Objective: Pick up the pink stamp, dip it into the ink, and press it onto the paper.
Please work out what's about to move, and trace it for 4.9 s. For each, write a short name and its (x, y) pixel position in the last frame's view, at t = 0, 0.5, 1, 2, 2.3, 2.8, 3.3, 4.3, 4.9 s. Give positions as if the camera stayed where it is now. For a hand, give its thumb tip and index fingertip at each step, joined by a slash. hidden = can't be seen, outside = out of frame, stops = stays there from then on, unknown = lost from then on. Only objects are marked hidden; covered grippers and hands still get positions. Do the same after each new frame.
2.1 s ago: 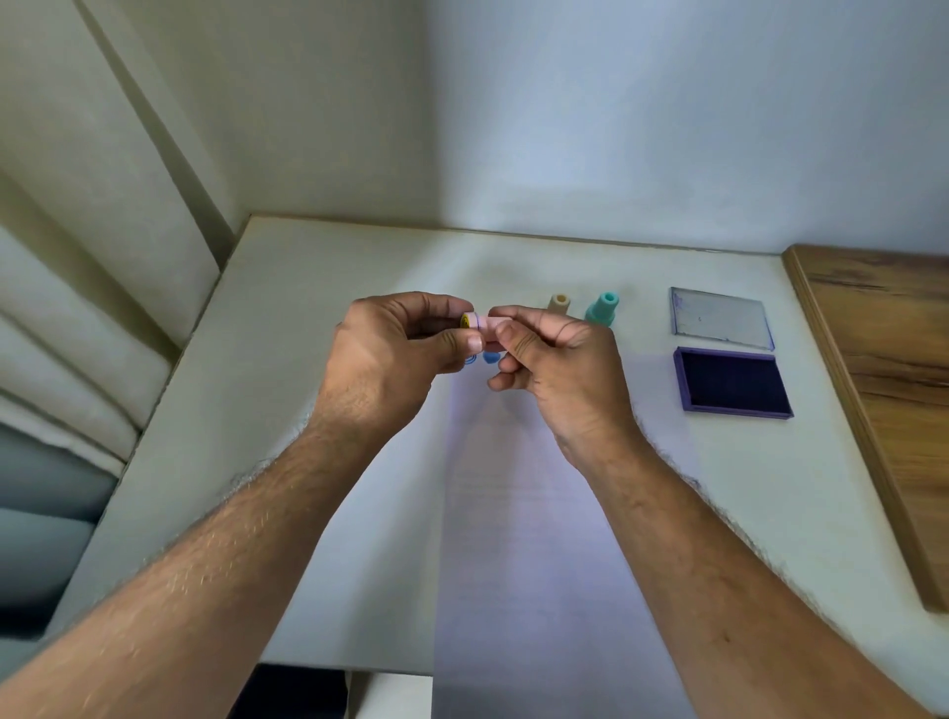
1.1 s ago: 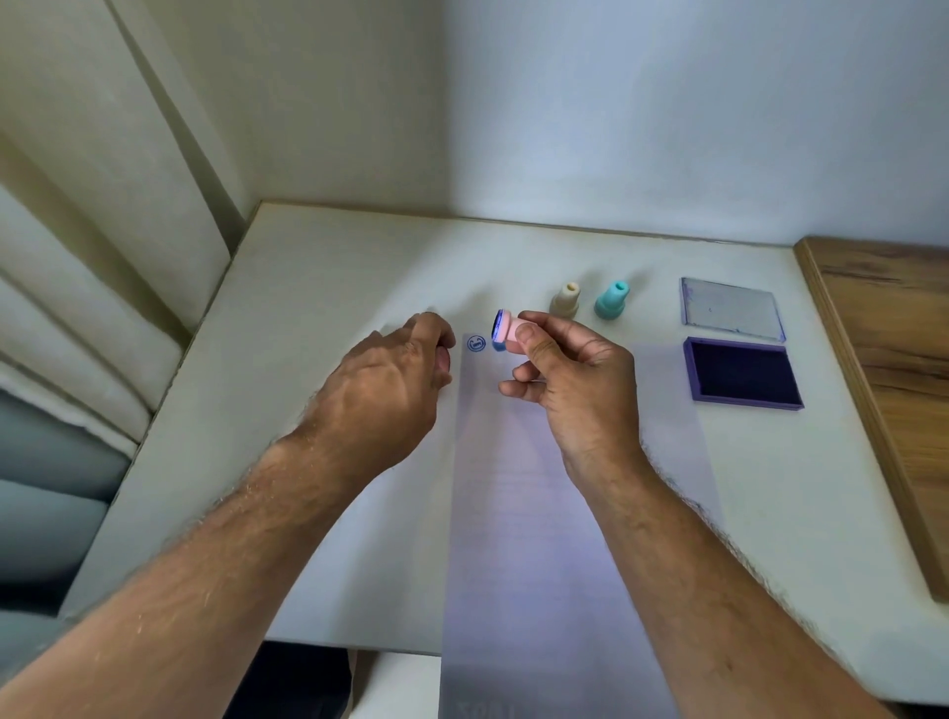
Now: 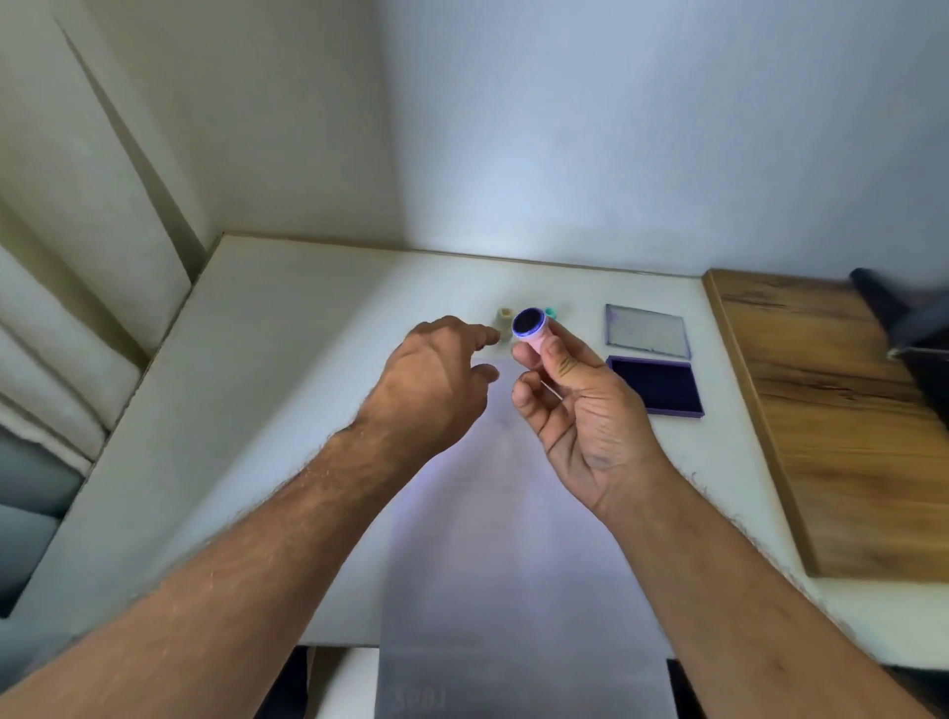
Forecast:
pink stamp: (532, 328) (633, 375) (635, 382) (639, 380) (553, 340) (484, 345) (483, 335) (466, 355) (465, 359)
left hand: (486, 356)/(491, 319) (547, 379)/(555, 337) (531, 366)/(539, 334) (460, 375)/(463, 333) (443, 385)/(430, 329) (430, 388)/(409, 324) (436, 395)/(411, 351) (439, 402)/(411, 369) (439, 400)/(414, 352)
right hand: (532, 341)/(523, 326) (635, 363)/(638, 354) (639, 363)/(644, 365) (639, 364)/(646, 349) (564, 337)/(564, 327) (482, 356)/(476, 324) (494, 333)/(496, 313) (462, 349)/(470, 327) (463, 350)/(468, 329)

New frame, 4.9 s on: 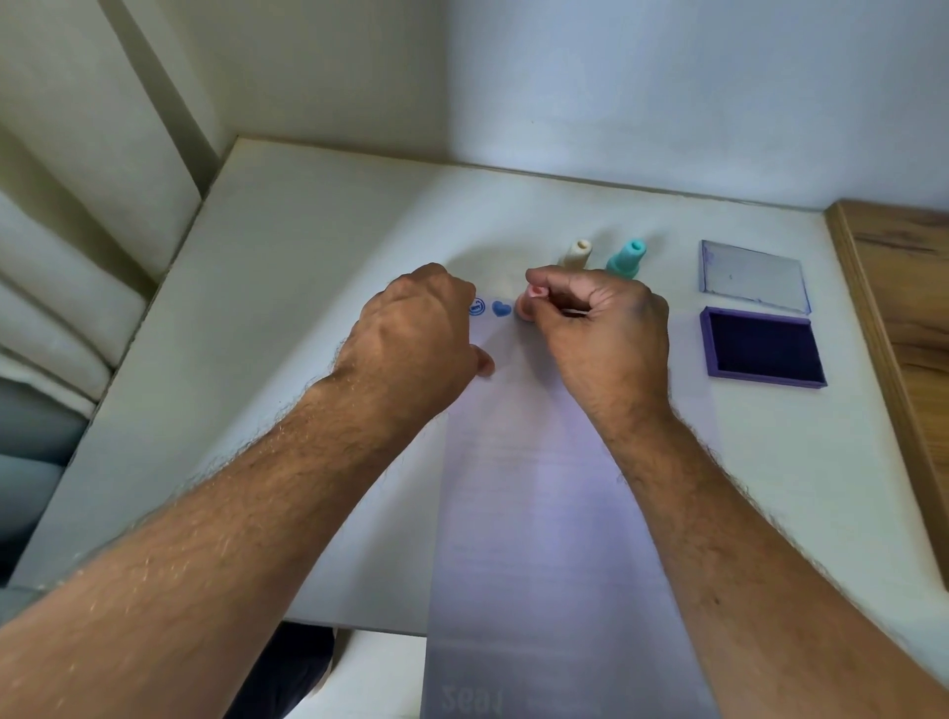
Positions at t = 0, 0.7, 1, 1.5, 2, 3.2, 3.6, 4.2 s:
pink stamp: (529, 301) (525, 303) (525, 303) (525, 303) (605, 293) (565, 284) (569, 281) (579, 272)
left hand: (494, 350)/(463, 290) (492, 353)/(458, 317) (491, 354)/(462, 297) (490, 351)/(463, 297) (471, 316)/(449, 259) (526, 246)/(515, 251) (544, 253)/(566, 260) (541, 269)/(557, 270)
right hand: (528, 290)/(535, 263) (532, 288)/(533, 278) (527, 291)/(530, 281) (528, 300)/(530, 291) (618, 291)/(631, 281) (577, 291)/(574, 275) (575, 291)/(579, 262) (580, 274)/(593, 246)

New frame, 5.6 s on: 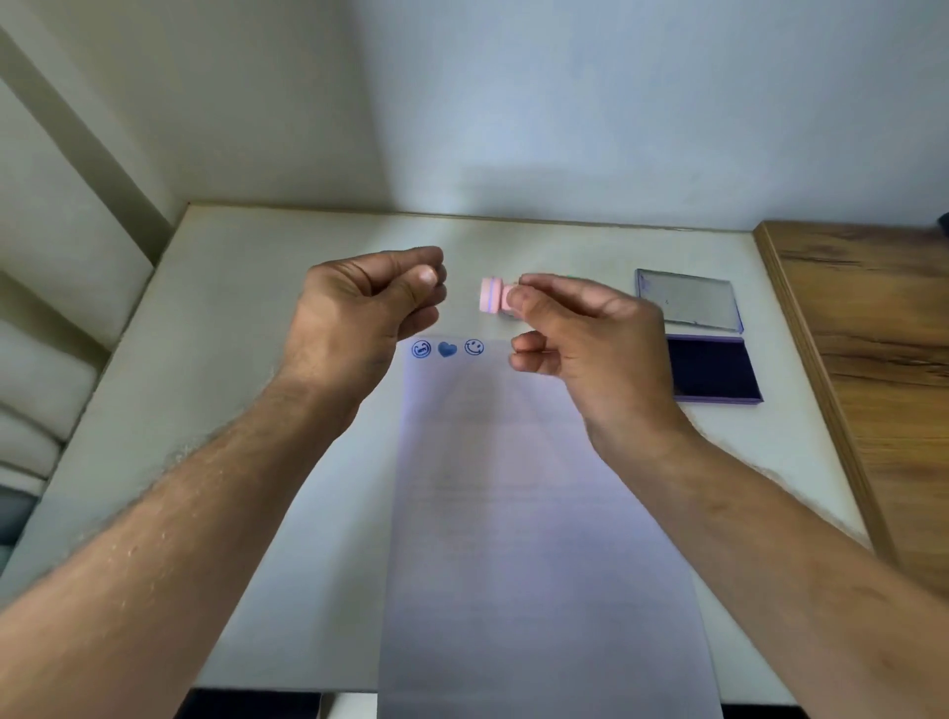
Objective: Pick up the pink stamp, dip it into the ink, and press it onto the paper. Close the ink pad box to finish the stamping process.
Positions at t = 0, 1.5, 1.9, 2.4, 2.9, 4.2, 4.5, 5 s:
pink stamp: (503, 297) (474, 300) stops
clear ink pad lid: (690, 301) (690, 301) (690, 301) (690, 301) (683, 299) (715, 323) (704, 351) (695, 353)
left hand: (424, 276)/(436, 255) (532, 341)/(557, 315) (638, 278)/(660, 261) (660, 290)/(667, 276) (660, 301)/(655, 261) (674, 340)/(709, 320) (685, 392)/(708, 342) (683, 388)/(676, 317)
right hand: (515, 293)/(519, 285) (632, 337)/(648, 288) (642, 377)/(719, 324) (649, 388)/(764, 320) (645, 375)/(747, 313) (698, 384)/(771, 294) (688, 380)/(737, 325) (701, 380)/(731, 315)

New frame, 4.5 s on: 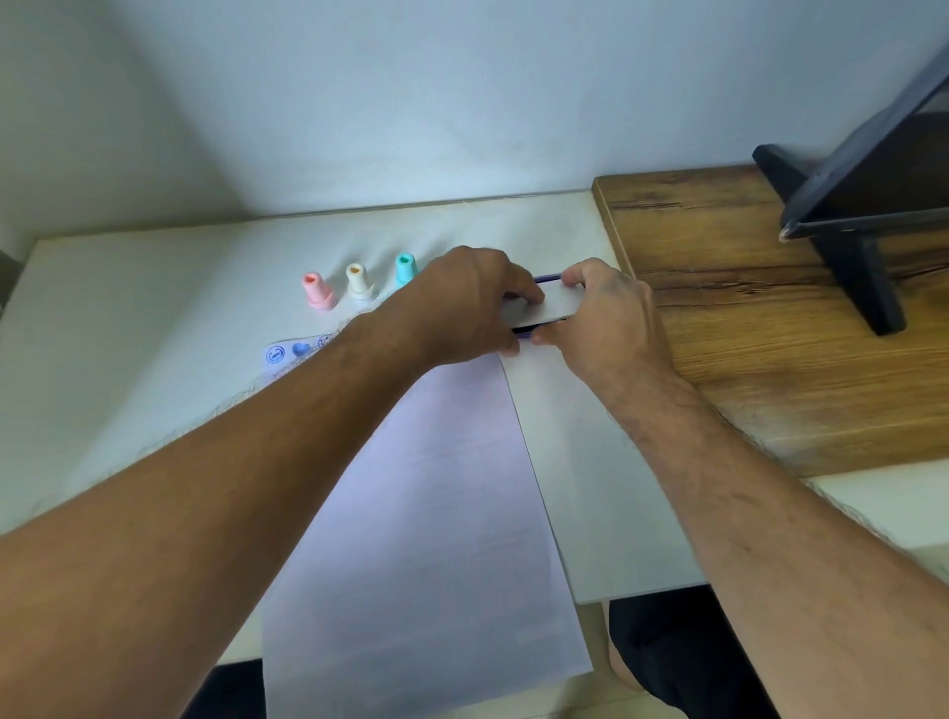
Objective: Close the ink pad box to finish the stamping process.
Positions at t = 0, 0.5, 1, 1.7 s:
left hand: (519, 342)/(539, 294) (517, 338)/(512, 275) (512, 338)/(517, 264) (492, 352)/(510, 259)
right hand: (527, 331)/(567, 274) (539, 330)/(562, 265) (548, 325)/(557, 262) (552, 323)/(554, 260)

